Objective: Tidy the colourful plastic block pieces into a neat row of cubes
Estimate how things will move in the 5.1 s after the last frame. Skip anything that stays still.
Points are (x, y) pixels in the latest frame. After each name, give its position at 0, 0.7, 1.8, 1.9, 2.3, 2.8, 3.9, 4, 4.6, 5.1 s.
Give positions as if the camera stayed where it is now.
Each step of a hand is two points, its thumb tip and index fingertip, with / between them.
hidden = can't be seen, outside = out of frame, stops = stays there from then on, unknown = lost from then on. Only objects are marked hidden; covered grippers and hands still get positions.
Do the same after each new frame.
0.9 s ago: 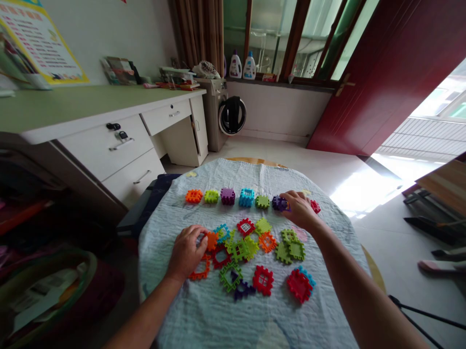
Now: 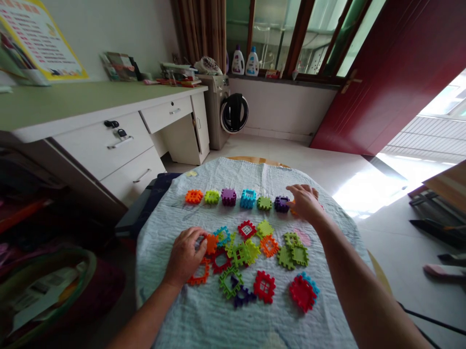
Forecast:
green square piece: (299, 255) (297, 254) (304, 249) (302, 247) (288, 255) (286, 254) (263, 199) stops
green square piece: (286, 258) (286, 258) (286, 258) (286, 258) (285, 258) (284, 257) (262, 202) (263, 202) hidden hidden
right hand: (289, 203)/(285, 192) (302, 252)/(298, 242) (300, 254)/(301, 239) (299, 255)/(299, 239) (286, 268)/(283, 248) (284, 263)/(284, 250) (265, 206)/(264, 198) (264, 207)/(263, 196) (301, 235)/(299, 231) (301, 234)/(299, 231)

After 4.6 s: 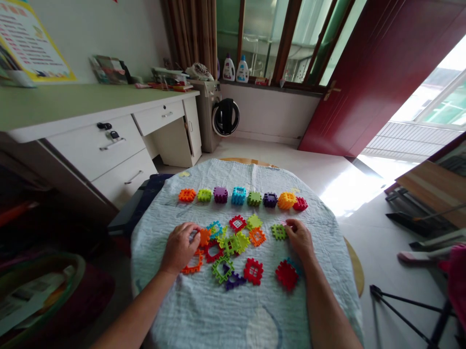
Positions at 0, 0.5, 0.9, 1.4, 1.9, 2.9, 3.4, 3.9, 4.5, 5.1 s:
green square frame piece: (223, 269) (223, 269) (223, 269) (224, 271) (225, 271) (227, 268) (223, 268) (234, 247) (236, 244) (237, 244)
left hand: (198, 233)/(200, 231) (199, 235)/(201, 232) (199, 236)/(201, 232) (240, 260)/(237, 246) (239, 253)/(238, 240) (223, 267)/(227, 267) (223, 287)/(229, 259) (234, 258)/(236, 235) (243, 250)/(234, 239) (243, 252)/(234, 240)

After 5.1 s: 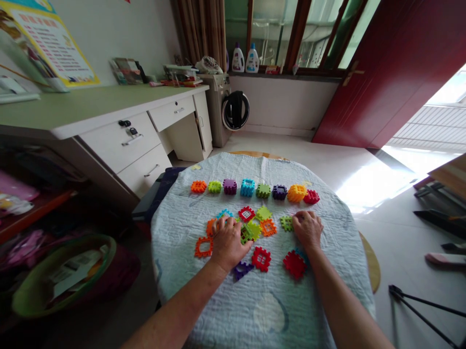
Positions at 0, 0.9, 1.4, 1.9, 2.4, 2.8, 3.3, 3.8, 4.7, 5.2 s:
green square frame piece: (245, 234) (267, 187) (268, 187) (267, 188) stops
green square window piece: (246, 235) (267, 189) (268, 189) (267, 190) hidden hidden hidden hidden hidden hidden
blue square window piece: (301, 256) (301, 256) (301, 256) (301, 256) (301, 256) (301, 256) (301, 256) (301, 256) (298, 250) (281, 244)
blue square frame piece: (225, 215) (225, 215) (225, 215) (225, 215) (225, 215) (225, 217) (234, 213) (233, 220) stops
red solid square piece: (294, 265) (294, 265) (294, 265) (294, 265) (294, 265) (294, 265) (294, 265) (294, 265) (290, 257) (286, 253)
left hand: (251, 240)/(242, 230) (267, 197)/(266, 184) (267, 195)/(267, 186) (265, 195)/(266, 186) (229, 192)/(228, 184) (226, 223)/(224, 210) (231, 213)/(232, 217) (218, 212)/(217, 206) (210, 218)/(211, 217) (210, 218)/(211, 218)
right hand: (295, 217)/(296, 217) (293, 215)/(293, 214) (294, 215)/(293, 212) (293, 216)/(294, 212) (294, 215)/(293, 213) (293, 214)/(293, 214) (294, 215)/(293, 213) (297, 214)/(294, 215) (290, 253)/(292, 253) (282, 251)/(285, 239)

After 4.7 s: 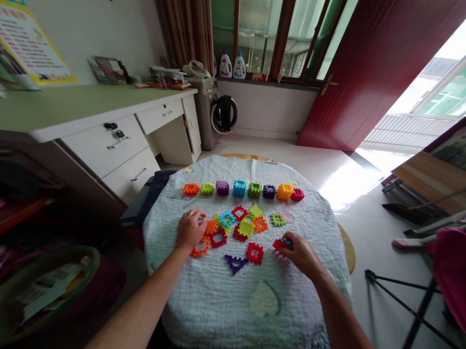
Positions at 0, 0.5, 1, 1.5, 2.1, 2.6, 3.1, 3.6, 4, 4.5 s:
blue square window piece: (287, 242) (273, 238) (275, 234) (228, 217) (225, 221) (244, 183) (239, 183) stops
blue square frame piece: (227, 219) (227, 219) (227, 219) (227, 219) (225, 224) (245, 185) (240, 186) hidden hidden hidden
red solid square piece: (280, 248) (277, 245) (273, 241) (269, 237) (269, 237) (269, 237) (269, 237) (269, 237) (272, 238) (268, 241)
right hand: (280, 245)/(282, 245) (273, 244)/(276, 233) (275, 241)/(272, 224) (240, 223)/(222, 208) (234, 225)/(219, 218) (244, 189)/(241, 176) (241, 190)/(238, 177) (251, 191)/(252, 180) (272, 240)/(273, 226) (263, 249)/(262, 232)

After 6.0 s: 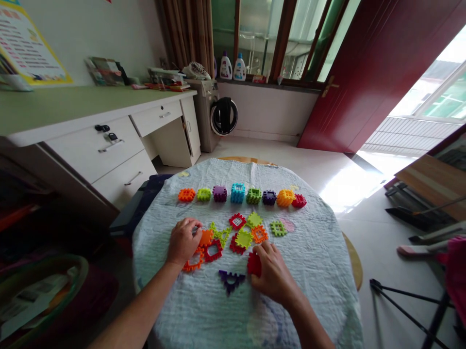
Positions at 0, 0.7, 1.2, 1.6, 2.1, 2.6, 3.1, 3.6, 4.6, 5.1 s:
red solid square piece: (255, 263) (300, 195) (298, 198) stops
red square window piece: (254, 266) (299, 198) (297, 201) (297, 202) (298, 205) (297, 204) (299, 205) (301, 205) hidden hidden
right hand: (258, 274)/(254, 262) (300, 203)/(297, 193) (298, 210)/(295, 190) (297, 208)/(296, 200) (301, 211)/(298, 203) (298, 210)/(296, 201) (300, 212)/(298, 204) (300, 209)/(300, 199) (294, 205)/(314, 196) (294, 205)/(310, 196)

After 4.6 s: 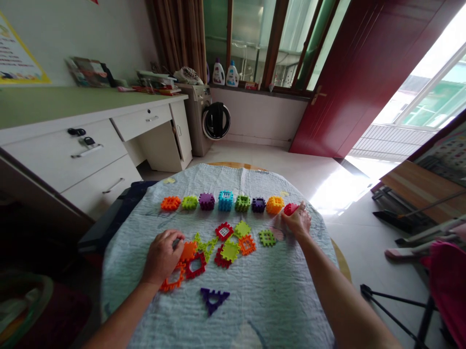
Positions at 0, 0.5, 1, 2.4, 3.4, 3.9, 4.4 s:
red square lattice piece: (224, 231) (224, 231) (224, 231) (224, 231) (224, 231) (224, 252) (222, 255)
red square frame piece: (222, 258) (222, 258) (222, 258) (222, 258) (237, 266) (225, 258) (221, 259)
right hand: (283, 212)/(303, 203) (284, 212)/(299, 202) (283, 212)/(301, 202) (241, 240)/(242, 229) (246, 255)/(245, 255) (222, 260)/(222, 257) (220, 260)/(220, 246)

